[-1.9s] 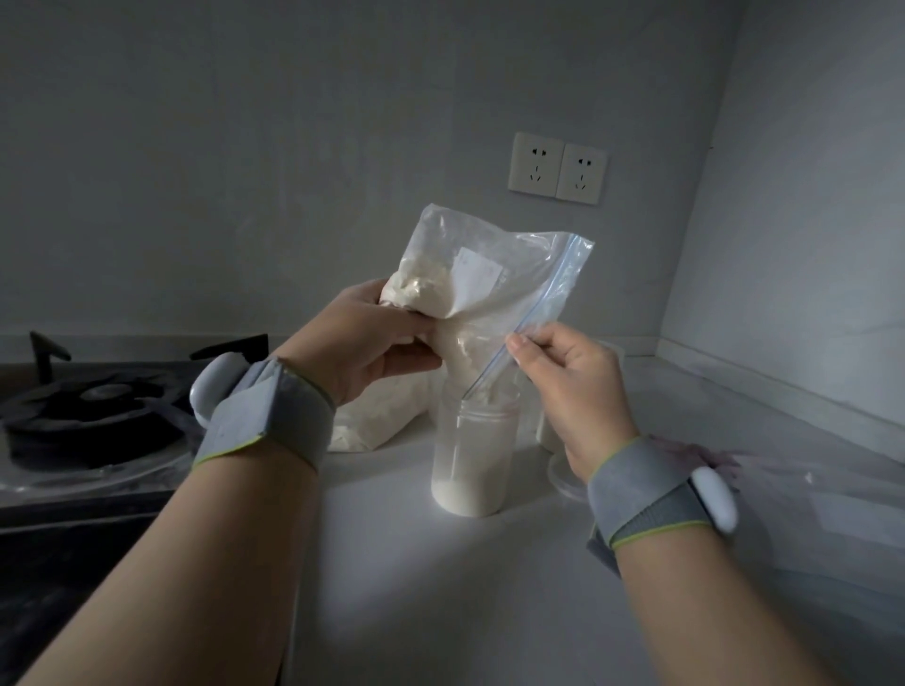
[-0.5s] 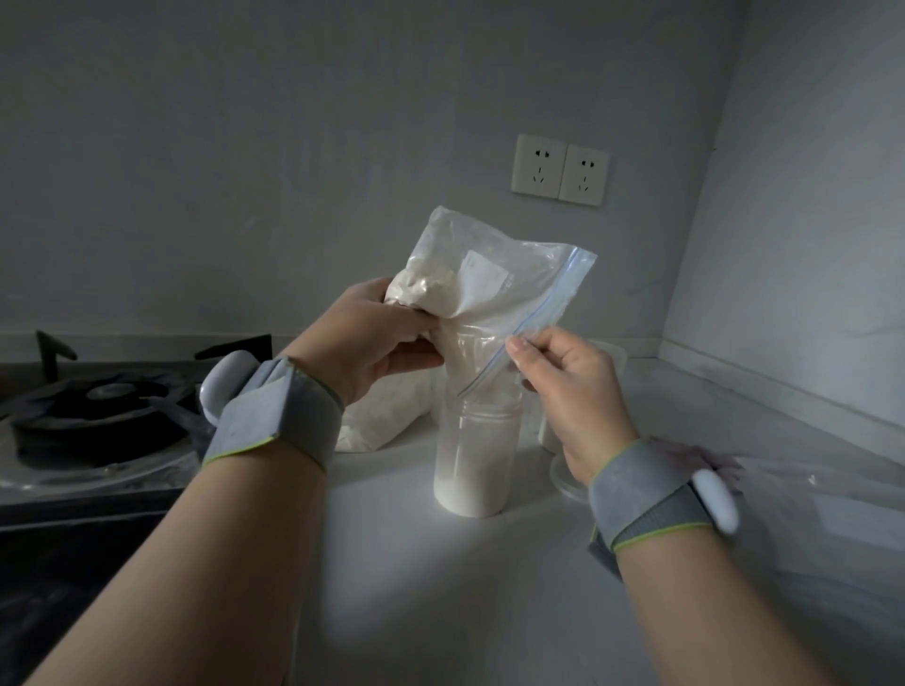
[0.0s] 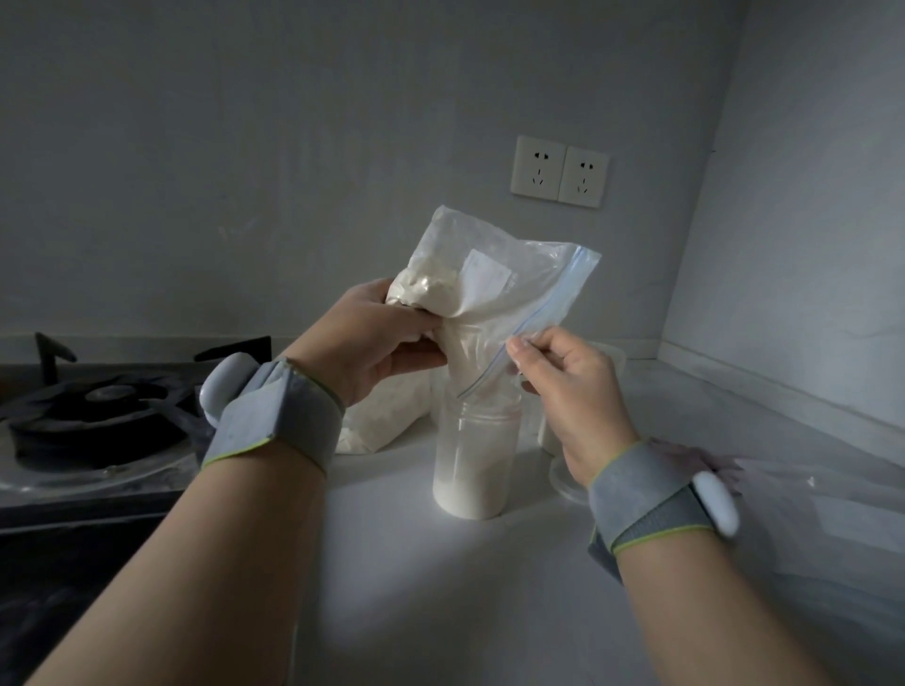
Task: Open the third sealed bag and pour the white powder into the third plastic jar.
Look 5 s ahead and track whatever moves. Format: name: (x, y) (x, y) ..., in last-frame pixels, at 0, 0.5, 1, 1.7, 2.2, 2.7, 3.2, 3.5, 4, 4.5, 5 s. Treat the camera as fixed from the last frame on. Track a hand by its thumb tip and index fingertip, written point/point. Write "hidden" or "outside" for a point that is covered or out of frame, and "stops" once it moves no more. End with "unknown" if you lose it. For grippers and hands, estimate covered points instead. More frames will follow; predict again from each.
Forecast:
clear zip bag with white label: (492, 294) (488, 296) (489, 294) (456, 318) (457, 312) (465, 343) (472, 326) (482, 304) (489, 289) (494, 291) (497, 290)
left hand: (443, 321)/(449, 293) (439, 322)/(446, 293) (443, 325)/(448, 300) (416, 256)/(436, 279) (399, 226)/(433, 241) (469, 402)/(464, 350) (430, 420)/(438, 394) (425, 375)/(440, 343) (418, 340)/(436, 314) (434, 320)/(445, 301) (436, 311)/(444, 294)
right hand: (504, 335)/(510, 356) (504, 336)/(510, 355) (510, 333)/(517, 353) (501, 345)/(511, 361) (495, 348)/(497, 364) (509, 353)/(522, 367) (515, 347)/(529, 367) (520, 336)/(521, 361) stops

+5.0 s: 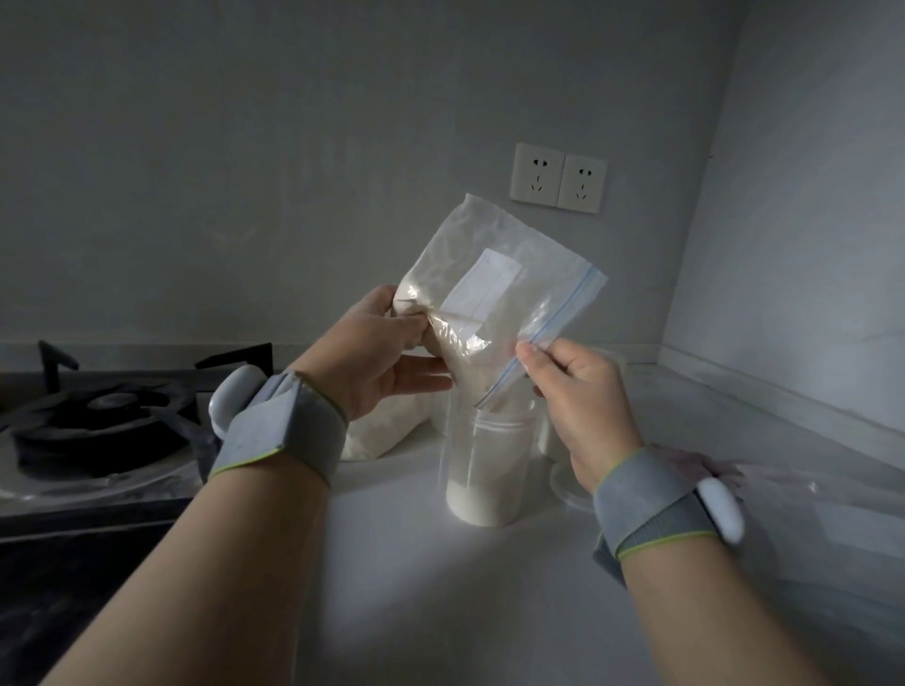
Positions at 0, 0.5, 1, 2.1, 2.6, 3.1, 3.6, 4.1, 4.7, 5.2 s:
left hand: (436, 317)/(444, 301) (439, 321)/(446, 296) (437, 320)/(447, 293) (442, 314)/(450, 289) (443, 314)/(451, 286) (442, 314)/(451, 288) (445, 310)/(452, 286) (442, 311)/(451, 285) (440, 303)/(442, 280) (433, 317)/(433, 293)

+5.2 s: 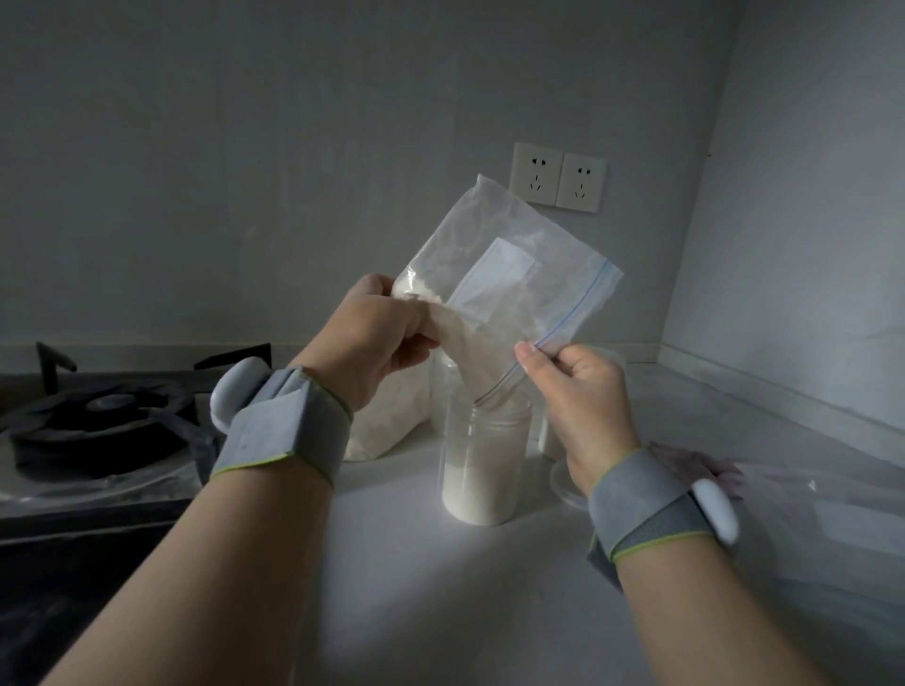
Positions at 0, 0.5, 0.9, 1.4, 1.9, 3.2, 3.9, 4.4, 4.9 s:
clear zip bag with white label: (502, 286) (497, 290) (500, 288) (499, 294) (497, 287) (512, 280) (514, 283) (515, 279) (523, 292)
left hand: (431, 317)/(431, 292) (418, 289)/(407, 281) (421, 306)/(418, 290) (424, 293)/(426, 287) (400, 263)/(424, 269) (408, 252)/(433, 258) (415, 244)/(439, 250) (413, 242)/(435, 249) (426, 245)/(444, 247)
right hand: (517, 340)/(518, 361) (515, 338)/(520, 362) (521, 336)/(532, 364) (512, 339)/(516, 351) (511, 338)/(516, 356) (513, 341)/(521, 351) (501, 347)/(510, 359) (504, 347)/(515, 358) (503, 342)/(508, 347)

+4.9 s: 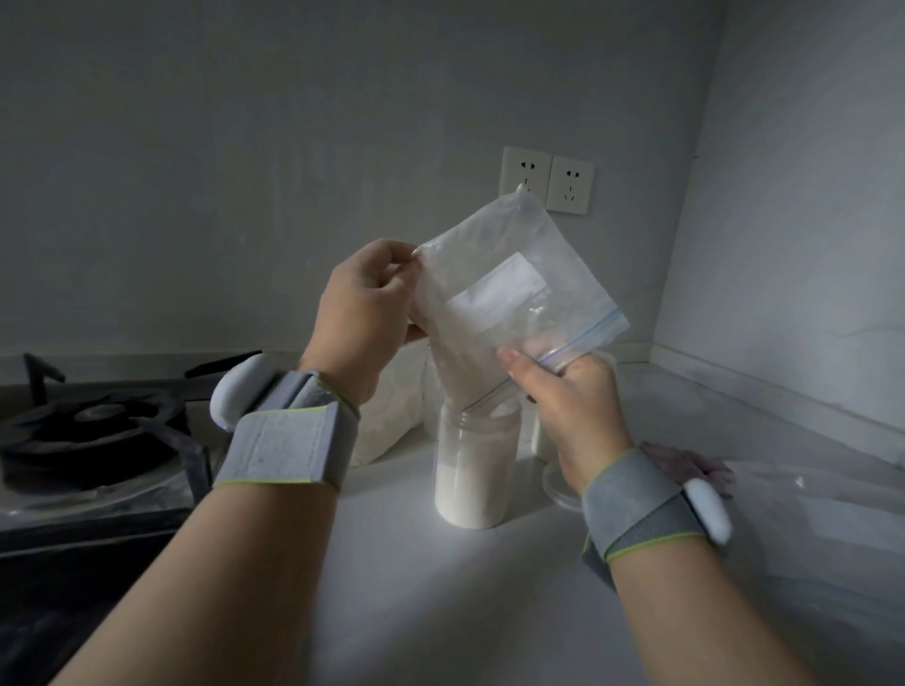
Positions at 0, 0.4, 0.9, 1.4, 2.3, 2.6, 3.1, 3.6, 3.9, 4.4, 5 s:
clear zip bag with white label: (511, 296) (510, 298) (511, 309) (505, 318) (509, 317) (506, 313) (500, 316) (500, 303) (501, 290) stops
left hand: (414, 251)/(432, 253) (414, 254)/(433, 259) (421, 270)/(444, 271) (386, 303)/(412, 295) (389, 300)/(418, 272) (394, 288)/(415, 275) (404, 312)/(424, 320) (403, 296)/(422, 303) (396, 284)/(423, 282) (401, 275)/(426, 274) (403, 261)/(428, 263)
right hand: (492, 346)/(497, 350) (496, 347)/(497, 364) (494, 348)/(494, 353) (499, 349)/(499, 354) (505, 347)/(500, 345) (506, 343)/(498, 342) (493, 349)/(491, 342) (492, 354)/(500, 376) (498, 345)/(501, 355) (491, 351)/(494, 364) (492, 353)/(492, 372)

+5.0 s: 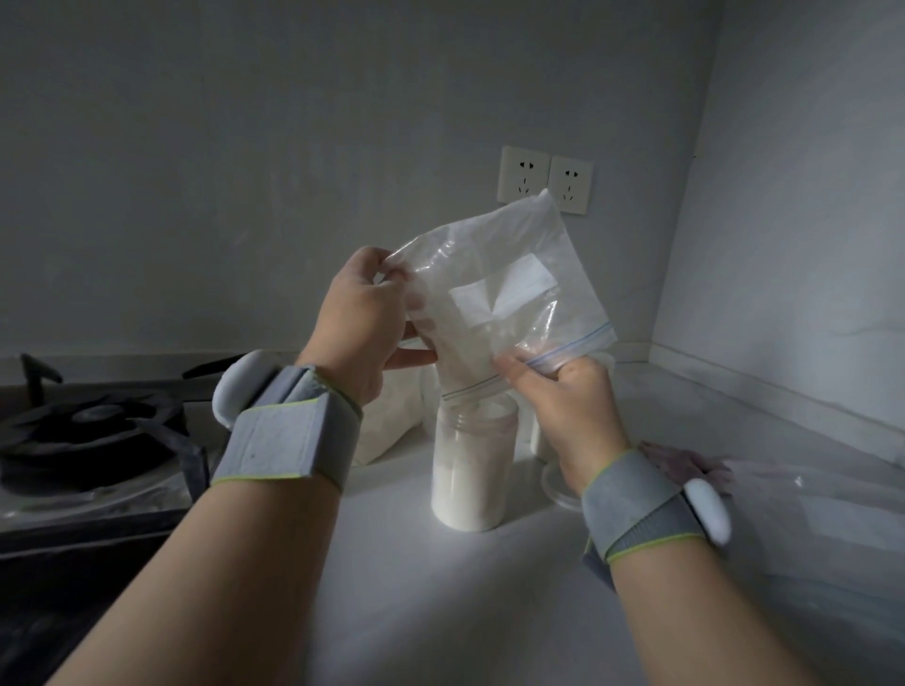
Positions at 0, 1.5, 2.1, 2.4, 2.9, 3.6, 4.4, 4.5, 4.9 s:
clear zip bag with white label: (502, 291) (522, 294) (527, 290) (525, 288) (517, 293) (528, 281) (520, 288) (526, 280) (518, 285)
left hand: (402, 261)/(426, 263) (435, 270)/(458, 278) (450, 284)/(472, 292) (450, 285)/(474, 291) (440, 276)/(464, 290) (461, 292)/(469, 292) (450, 296)/(464, 292) stops
right hand: (491, 353)/(491, 371) (492, 351)/(489, 365) (495, 345)/(491, 358) (498, 343)/(492, 357) (482, 351)/(478, 361) (501, 340)/(499, 349) (486, 345)/(483, 359) (498, 341)/(496, 356) (488, 350)/(485, 366)

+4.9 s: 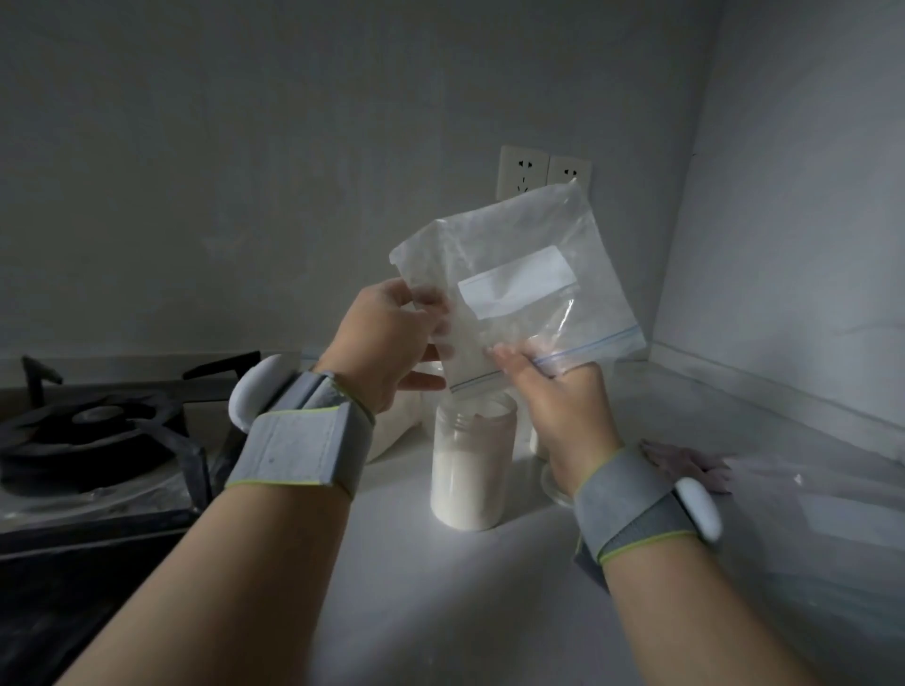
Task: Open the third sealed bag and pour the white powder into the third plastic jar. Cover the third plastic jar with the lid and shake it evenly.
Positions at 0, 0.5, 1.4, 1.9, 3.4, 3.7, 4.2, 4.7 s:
clear zip bag with white label: (516, 284) (526, 302) (611, 376) (723, 494) (771, 497) stops
open plastic jar of white powder: (472, 463) (472, 463) (502, 469) (539, 508) (485, 456) (496, 461) (466, 441) (462, 441)
clear round plastic lid: (556, 487) (556, 487) (556, 487) (556, 487) (545, 448) (530, 472) (508, 465) (502, 474)
left hand: (443, 300)/(459, 293) (514, 411)/(498, 357) (546, 520)/(512, 442) (583, 558)/(549, 498) (542, 483)/(468, 430) (553, 486)/(475, 429) (503, 444)/(445, 426) (498, 439)/(440, 421)
right hand: (486, 349)/(483, 365) (509, 348)/(505, 357) (619, 386)/(624, 396) (746, 450)/(738, 475) (522, 462)/(553, 430) (524, 445)/(520, 432) (511, 422)/(480, 431) (491, 429)/(481, 442)

